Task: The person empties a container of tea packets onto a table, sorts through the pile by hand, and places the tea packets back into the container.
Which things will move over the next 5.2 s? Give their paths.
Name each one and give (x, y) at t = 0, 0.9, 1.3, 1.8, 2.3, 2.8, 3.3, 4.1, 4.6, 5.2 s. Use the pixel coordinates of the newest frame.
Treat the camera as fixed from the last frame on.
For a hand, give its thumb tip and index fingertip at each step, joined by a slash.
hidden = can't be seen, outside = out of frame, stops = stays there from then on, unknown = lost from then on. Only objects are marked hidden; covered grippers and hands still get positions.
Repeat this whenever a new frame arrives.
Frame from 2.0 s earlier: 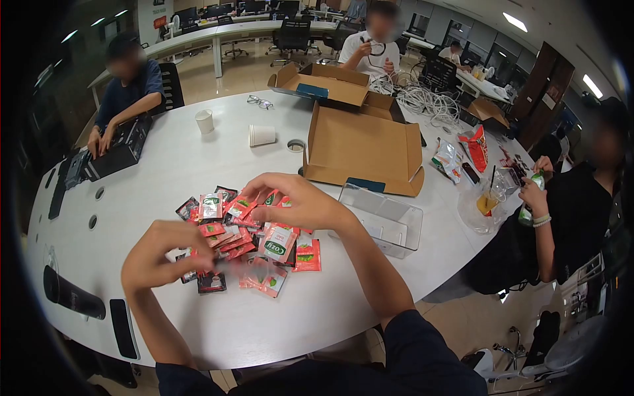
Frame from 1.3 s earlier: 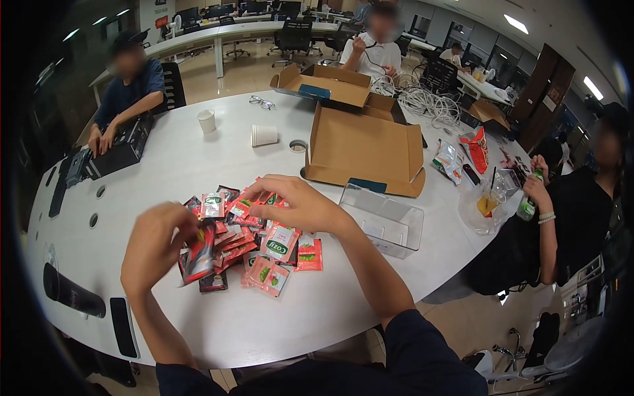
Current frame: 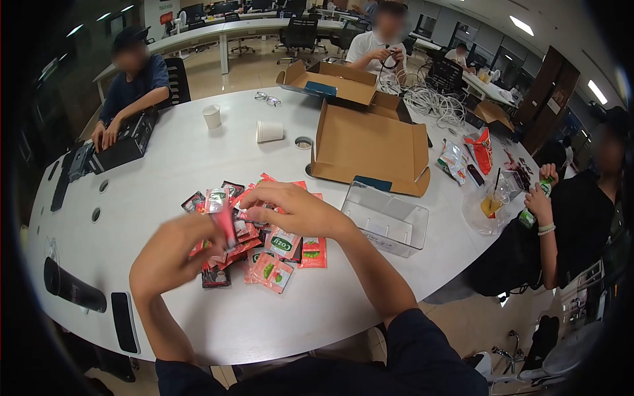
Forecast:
black and red tea packet: (224, 224) (219, 220) (229, 302) (235, 313) (246, 285) (226, 248) (211, 215) (237, 224) (257, 202) (257, 211)
black and red tea packet: hidden hidden hidden hidden hidden hidden hidden hidden (193, 214) (213, 188)
left hand: (215, 253)/(214, 246) (195, 219)/(193, 212) (222, 263)/(220, 254) (219, 272)/(217, 263) (214, 266)/(210, 255) (209, 255)/(206, 246) (195, 210)/(193, 206) (204, 206)/(200, 197) (197, 230)/(187, 210) (204, 202)/(199, 187)
right hand: (250, 216)/(246, 209) (249, 209)/(244, 205) (247, 210)/(242, 208) (248, 211)/(242, 208) (246, 211)/(242, 208) (250, 210)/(241, 206) (248, 212)/(237, 197) (230, 222)/(223, 204) (250, 184)/(240, 182) (254, 194)/(247, 182)

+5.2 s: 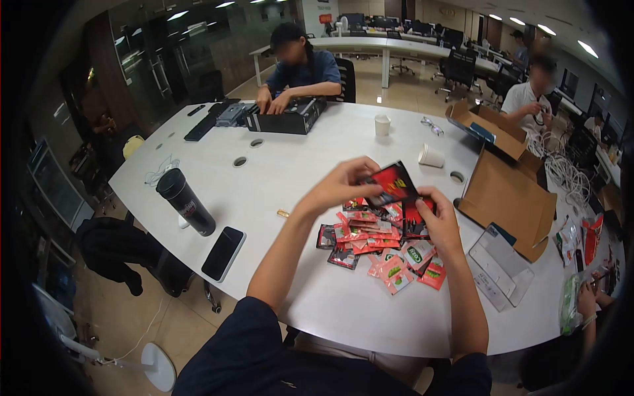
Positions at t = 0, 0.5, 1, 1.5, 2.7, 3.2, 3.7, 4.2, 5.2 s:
black and red tea packet: (414, 218) (408, 204) (417, 212) (424, 199) (409, 222) (391, 231) (424, 218) (425, 222) (439, 220)
black and red tea packet: (391, 184) (405, 199) hidden hidden hidden hidden hidden hidden hidden
black and red tea packet: hidden hidden (391, 217) (370, 183) (393, 210) (388, 230) hidden hidden hidden
left hand: (379, 192)/(379, 179) (397, 203)/(397, 175) (384, 211)/(382, 207) (349, 199)/(352, 192) (378, 229)/(377, 224) (390, 222)/(387, 217) (419, 246)/(421, 181) (421, 246)/(425, 228) (432, 243)/(435, 226)
right hand: (418, 203)/(416, 191) (413, 207)/(413, 205) (407, 214)/(406, 207) (421, 201)/(413, 200) (411, 220)/(398, 215) (386, 245)/(383, 225) (429, 212)/(426, 192) (437, 216)/(432, 196) (455, 211)/(451, 195)

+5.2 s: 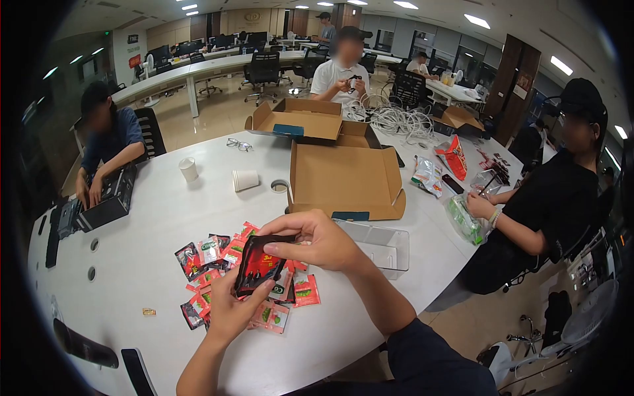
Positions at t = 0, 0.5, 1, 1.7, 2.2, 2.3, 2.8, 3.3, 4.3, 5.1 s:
black and red tea packet: (262, 264) (265, 266) (263, 264) (370, 236) stops
left hand: (272, 286)/(265, 266) (273, 287)/(268, 270) (273, 284)/(268, 267) (345, 298)/(339, 278) (391, 268)/(371, 254) (393, 267)/(369, 256) (394, 267)/(367, 258) (393, 267)/(365, 260) (392, 264)/(362, 261) (386, 216)/(376, 184)
right hand: (269, 252)/(258, 235) (269, 250)/(262, 241) (277, 256)/(270, 247) (375, 229)/(376, 224) (376, 230)/(373, 223) (376, 230)/(374, 223) (377, 231)/(373, 217) (379, 234)/(373, 215) (378, 237)/(373, 214) (400, 204)/(378, 169)

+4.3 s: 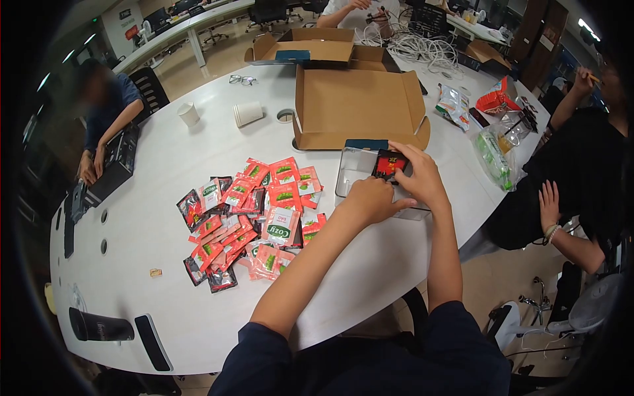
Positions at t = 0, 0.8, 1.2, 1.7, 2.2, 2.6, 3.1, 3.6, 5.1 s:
black and red tea packet: (389, 165) (388, 174) stops
left hand: (414, 205)/(380, 199) (408, 142)/(394, 103) (147, 121)/(159, 91) (438, 184)/(410, 116) (187, 126)/(197, 83) (244, 138)/(237, 87) (386, 263)/(396, 241) (331, 180)/(319, 165) (245, 275)/(241, 276)
right hand: (399, 170)/(392, 143) (427, 125)/(395, 83) (200, 246)/(191, 164) (465, 69)/(421, 36) (228, 176)/(219, 124) (268, 125)/(257, 85) (531, 116)/(519, 89) (461, 170)/(448, 153) (255, 212)/(255, 203)

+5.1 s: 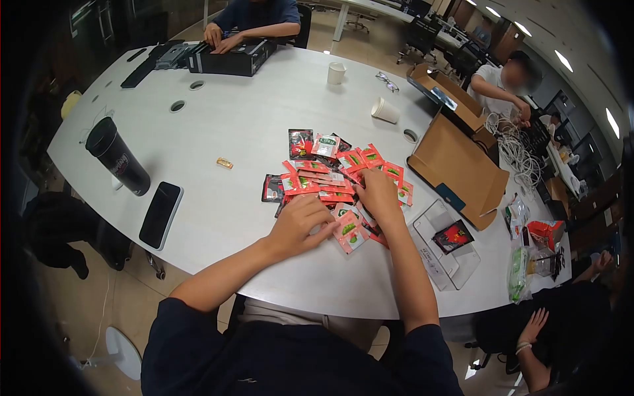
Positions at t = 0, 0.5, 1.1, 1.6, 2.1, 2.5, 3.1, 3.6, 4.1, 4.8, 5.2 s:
black and red tea packet: (355, 179) (349, 174) (335, 300) (311, 272) (228, 283) (331, 247) (456, 242) (448, 241) stops
left hand: (331, 224)/(328, 222) (316, 182)/(316, 161) (322, 282)/(327, 280) (291, 231)/(308, 223) (274, 250)/(273, 244) (343, 232)/(343, 225) (427, 268)/(436, 250) (447, 278)/(436, 259) (443, 276)/(430, 257) (407, 214)/(408, 201) (320, 203)/(320, 198)
right hand: (357, 185)/(362, 179) (374, 176)/(370, 172) (398, 197)/(360, 202) (401, 197)/(361, 204) (422, 197)/(386, 192) (393, 220)/(376, 203) (466, 243)/(469, 235) (458, 247)/(464, 243) (453, 251)/(472, 225) (411, 249)/(418, 241) (372, 237)/(378, 230)

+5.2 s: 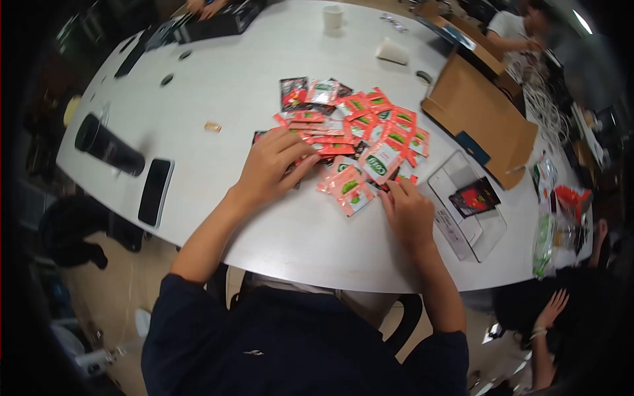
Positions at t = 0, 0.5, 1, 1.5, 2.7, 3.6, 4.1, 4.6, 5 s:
black and red tea packet: (381, 184) (383, 167) (354, 178) (308, 143) (339, 142) (353, 193) (338, 162) stops
left hand: (311, 158)/(311, 153) (314, 163)/(317, 151) (328, 168)/(330, 162) (297, 116)/(299, 113) (327, 130)/(327, 133) (361, 174)/(362, 167) (242, 219)/(228, 182) (203, 161)/(194, 118) (170, 169)/(159, 121)
right hand: (380, 195)/(387, 187) (407, 184)/(408, 181) (388, 190)/(378, 188) (376, 194)/(364, 193) (420, 160)/(351, 148) (403, 161)/(343, 154) (355, 180)/(332, 160) (357, 181)/(336, 164) (354, 180)/(334, 165)

